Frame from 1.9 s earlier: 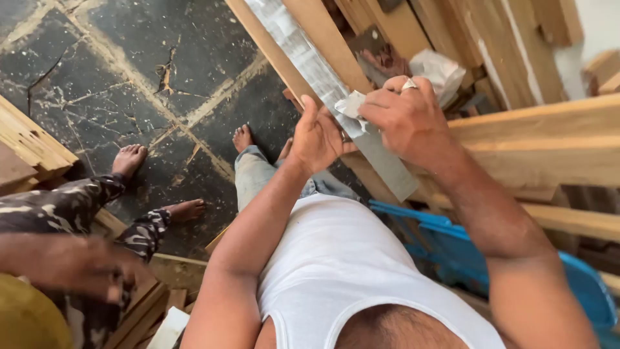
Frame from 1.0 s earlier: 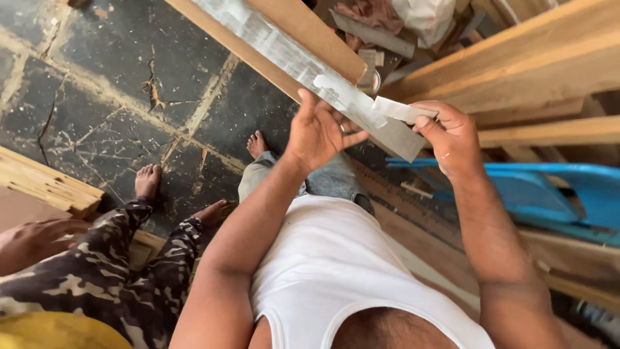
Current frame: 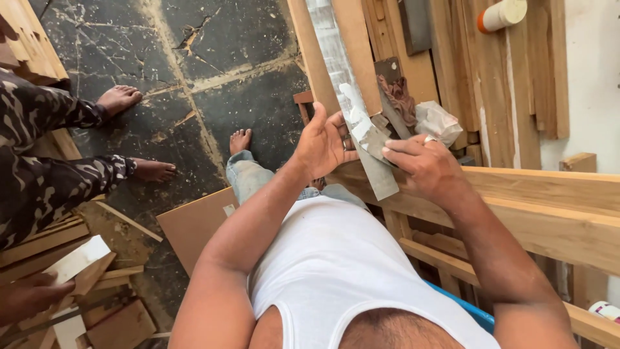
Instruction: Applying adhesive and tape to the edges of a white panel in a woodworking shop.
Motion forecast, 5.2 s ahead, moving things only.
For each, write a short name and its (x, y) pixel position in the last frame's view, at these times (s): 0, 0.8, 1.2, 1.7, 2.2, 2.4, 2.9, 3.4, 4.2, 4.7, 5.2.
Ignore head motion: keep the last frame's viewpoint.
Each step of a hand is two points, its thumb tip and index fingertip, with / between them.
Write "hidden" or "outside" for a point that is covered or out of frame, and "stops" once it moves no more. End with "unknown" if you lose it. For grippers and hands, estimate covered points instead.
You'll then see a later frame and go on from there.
long grey laminate edge strip: (342, 78) (341, 81) (340, 82) (351, 90) (344, 90) (345, 89) (348, 102) (352, 106) (355, 117) (356, 112) (353, 102)
small flat glue spreader: (376, 142) (361, 128) (356, 138) (374, 204) (392, 159) (372, 114) (397, 182) (377, 192) (385, 198) (392, 194) (406, 158)
left hand: (315, 101)/(362, 110) (313, 105)/(361, 112) (313, 108)/(363, 114) (317, 108)/(365, 113) (323, 121)/(364, 122) (327, 124)/(368, 125) (328, 126)/(371, 130) stops
right hand: (399, 168)/(385, 150) (388, 135)/(375, 131) (384, 146)/(366, 143) (398, 216)/(382, 209) (418, 164)/(405, 161) (392, 118)/(385, 115) (421, 194)/(406, 187) (406, 207)/(388, 203) (402, 219)/(392, 211) (417, 207)/(404, 200) (426, 162)/(418, 158)

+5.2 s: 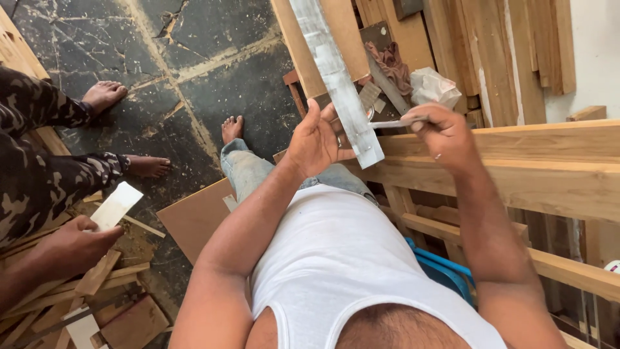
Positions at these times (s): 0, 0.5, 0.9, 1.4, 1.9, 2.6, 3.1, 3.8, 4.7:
long grey laminate edge strip: (331, 66) (307, 23) outside stops
small flat glue spreader: (395, 123) (395, 61) outside outside outside hidden hidden outside outside
left hand: (308, 98)/(355, 97) (335, 106)/(337, 114) (237, 96)/(237, 95) outside outside outside outside outside outside
right hand: (417, 125)/(407, 121) (410, 64)/(405, 54) outside outside outside unknown

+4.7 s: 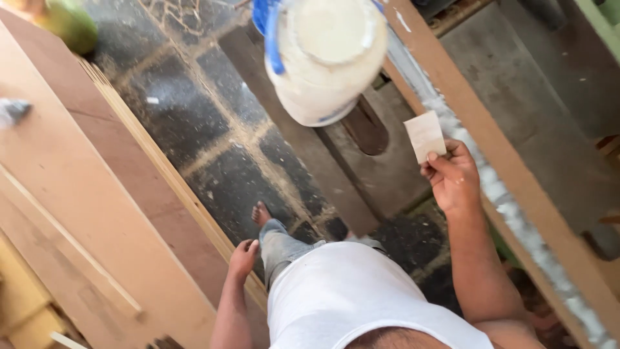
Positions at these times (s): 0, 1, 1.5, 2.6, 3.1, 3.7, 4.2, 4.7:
small flat glue spreader: (425, 136) outside hidden hidden hidden hidden hidden hidden
left hand: (256, 241)/(253, 240) (135, 138)/(135, 140) (101, 82)/(102, 91) (34, 3)/(47, 20) outside/(13, 26) outside outside outside
right hand: (434, 153)/(442, 141) (211, 37)/(209, 39) outside outside outside outside outside outside

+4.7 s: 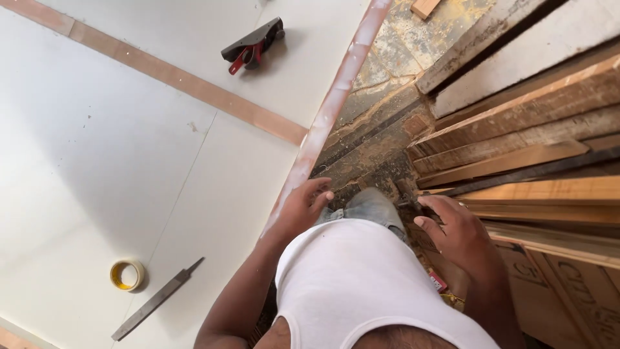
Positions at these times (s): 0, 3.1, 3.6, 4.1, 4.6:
left hand: (329, 195)/(327, 181) (520, 256)/(504, 253) outside (486, 338)/(522, 339) unknown

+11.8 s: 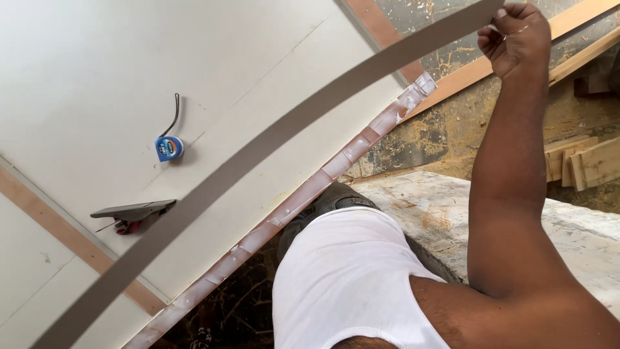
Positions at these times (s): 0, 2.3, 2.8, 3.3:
long grey laminate edge strip: (262, 147) (297, 214) (288, 217) (286, 213)
right hand: (502, 3)/(503, 3) (435, 85)/(436, 81) stops

